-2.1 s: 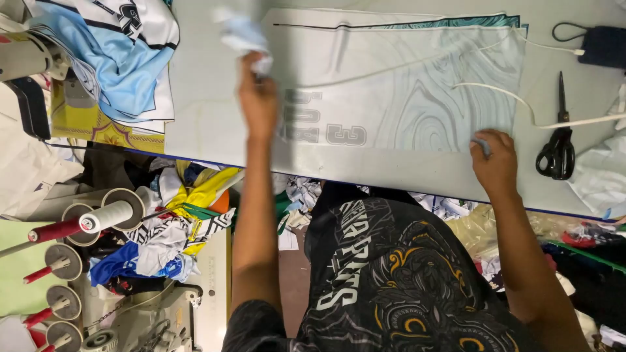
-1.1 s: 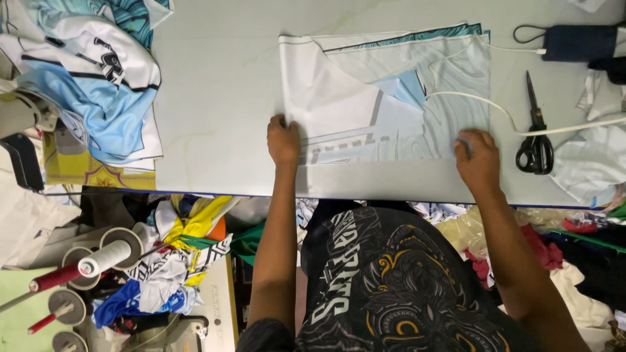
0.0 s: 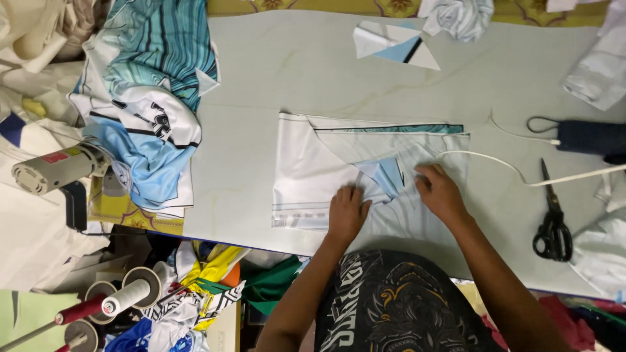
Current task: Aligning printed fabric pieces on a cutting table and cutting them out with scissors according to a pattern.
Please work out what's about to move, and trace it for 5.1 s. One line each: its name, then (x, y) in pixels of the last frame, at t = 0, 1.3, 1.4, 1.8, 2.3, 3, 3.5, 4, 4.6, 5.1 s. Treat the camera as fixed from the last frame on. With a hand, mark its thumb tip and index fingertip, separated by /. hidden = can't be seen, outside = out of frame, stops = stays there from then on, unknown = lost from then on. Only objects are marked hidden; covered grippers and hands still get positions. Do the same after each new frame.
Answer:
white and pale blue folded jersey fabric: (370, 176) (383, 179) (383, 181) (381, 181) (378, 184) (327, 184) stops
left hand: (371, 202)/(361, 191) (380, 199)/(377, 191) (376, 199)/(376, 194) (369, 192)/(370, 189) (267, 166)/(266, 160) (199, 176)/(183, 166) (198, 178)/(184, 171) (193, 172)/(181, 163) (263, 135)/(260, 134) (260, 129)/(258, 129)
right hand: (418, 178)/(417, 169) (437, 180)/(433, 173) (437, 180)/(433, 173) (437, 180)/(434, 173) (434, 179)/(433, 172) (431, 181)/(432, 173) (431, 181)/(433, 174) (436, 168)/(439, 161) (385, 136)/(385, 122) (385, 136)/(385, 124)

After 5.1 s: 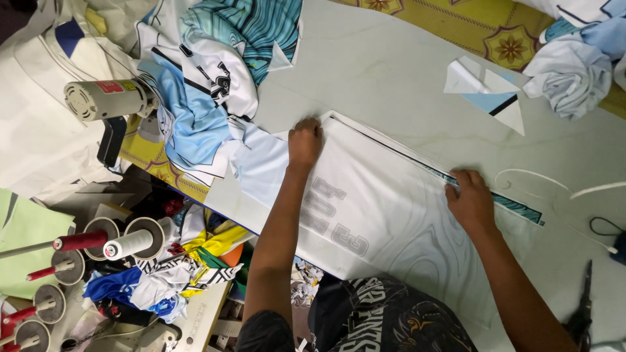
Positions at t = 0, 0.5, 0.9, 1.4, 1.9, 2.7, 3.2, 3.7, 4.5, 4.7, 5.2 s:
white and pale blue folded jersey fabric: (374, 207) (377, 208) (380, 205) (381, 209) (392, 209) (391, 209) (394, 212) (395, 219) (385, 206) (408, 221) (432, 221)
left hand: (319, 129)/(317, 127) (321, 127)/(317, 125) (324, 141)/(323, 131) (327, 157)/(325, 141) (263, 186)/(251, 171) (255, 184)/(249, 187) (263, 165)/(242, 169) (263, 168)/(255, 163) (247, 148)/(240, 139) (295, 160)/(282, 139) (338, 188)/(330, 174)
right hand: (448, 184)/(452, 172) (452, 192)/(453, 180) (448, 198)/(456, 181) (452, 210)/(463, 189) (477, 220)/(489, 200) (478, 220)/(489, 200) (477, 220)/(489, 199) (475, 219)/(487, 199) (456, 202)/(467, 182) (460, 210)/(469, 190) (484, 227)/(477, 219)

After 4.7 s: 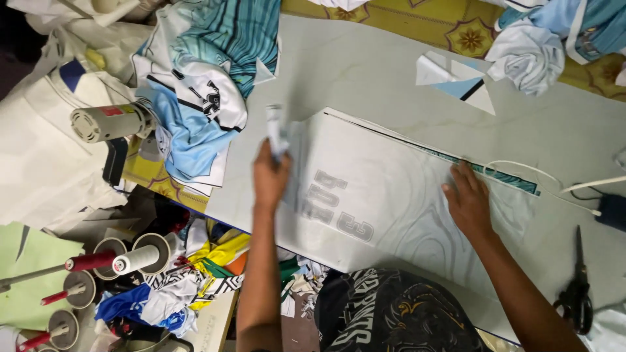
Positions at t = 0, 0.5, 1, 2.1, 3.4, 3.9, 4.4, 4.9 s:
white and pale blue folded jersey fabric: (396, 200) (422, 202) (401, 204) (418, 208) (408, 215) (427, 214) (425, 219) (385, 209)
left hand: (284, 155)/(272, 137) (330, 181)/(321, 169) (304, 175)/(301, 170) (356, 193)/(353, 187) (376, 249)/(365, 231) (430, 274)/(430, 253) (409, 242)/(410, 226) (369, 220)/(374, 217)
right hand: (444, 187)/(451, 168) (467, 198)/(462, 194) (479, 216)/(477, 209) (531, 263)/(525, 256) (434, 249)/(435, 236) (444, 237)/(443, 232) (426, 235)/(433, 231) (396, 207)/(398, 189)

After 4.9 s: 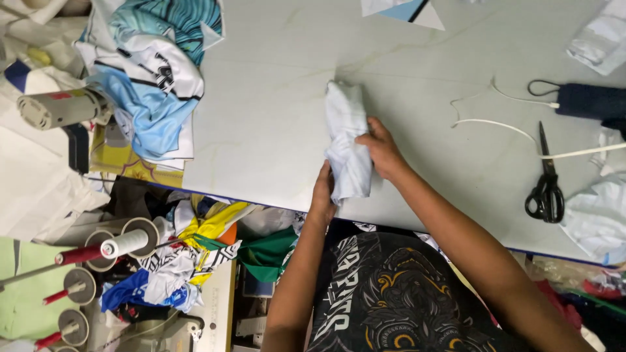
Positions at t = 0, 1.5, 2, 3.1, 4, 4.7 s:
white and pale blue folded jersey fabric: (348, 142) (360, 143) (369, 146) (283, 208) (143, 280) hidden
left hand: (333, 153)/(342, 154) (349, 167)/(338, 146) (365, 177)/(366, 159) (302, 242)/(280, 226) (171, 281)/(144, 289) (341, 141)/(323, 126)
right hand: (358, 136)/(358, 120) (379, 150)/(383, 143) (375, 145)/(380, 138) (292, 202)/(287, 189) (365, 187)/(361, 172) (373, 114)/(370, 102)

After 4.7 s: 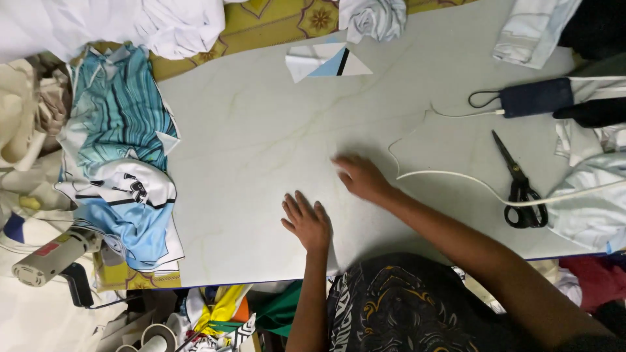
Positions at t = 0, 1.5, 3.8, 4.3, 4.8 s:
teal and white number 19 jersey panel: hidden outside hidden hidden (270, 137)
left hand: (318, 203)/(298, 193) (202, 223)/(199, 220) unknown
right hand: (339, 173)/(333, 161) (365, 216)/(362, 197) unknown

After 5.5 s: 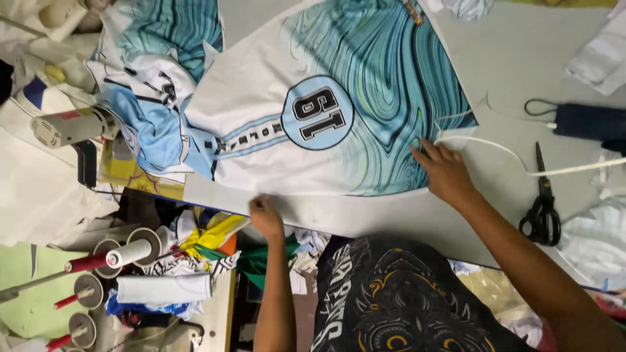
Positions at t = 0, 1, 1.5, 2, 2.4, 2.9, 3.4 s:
teal and white number 19 jersey panel: (323, 112) (314, 111) (319, 112) (315, 114) (320, 113) (320, 116) (316, 131)
dark blue power bank with white cable: (590, 122) (590, 122) outside hidden hidden hidden hidden
black scissors: (542, 205) (542, 205) (542, 205) (542, 205) (552, 188) (590, 224) (590, 224)
left hand: (268, 201)/(266, 198) (372, 214)/(363, 197) (374, 206)/(363, 196) (369, 202)/(360, 199) (363, 197)/(366, 195) (390, 189)/(384, 192) (387, 192)/(387, 185)
right hand: (432, 174)/(413, 152) (543, 157)/(543, 146) outside outside (527, 190)/(549, 176) (471, 189)/(479, 165) (432, 176)/(407, 166)

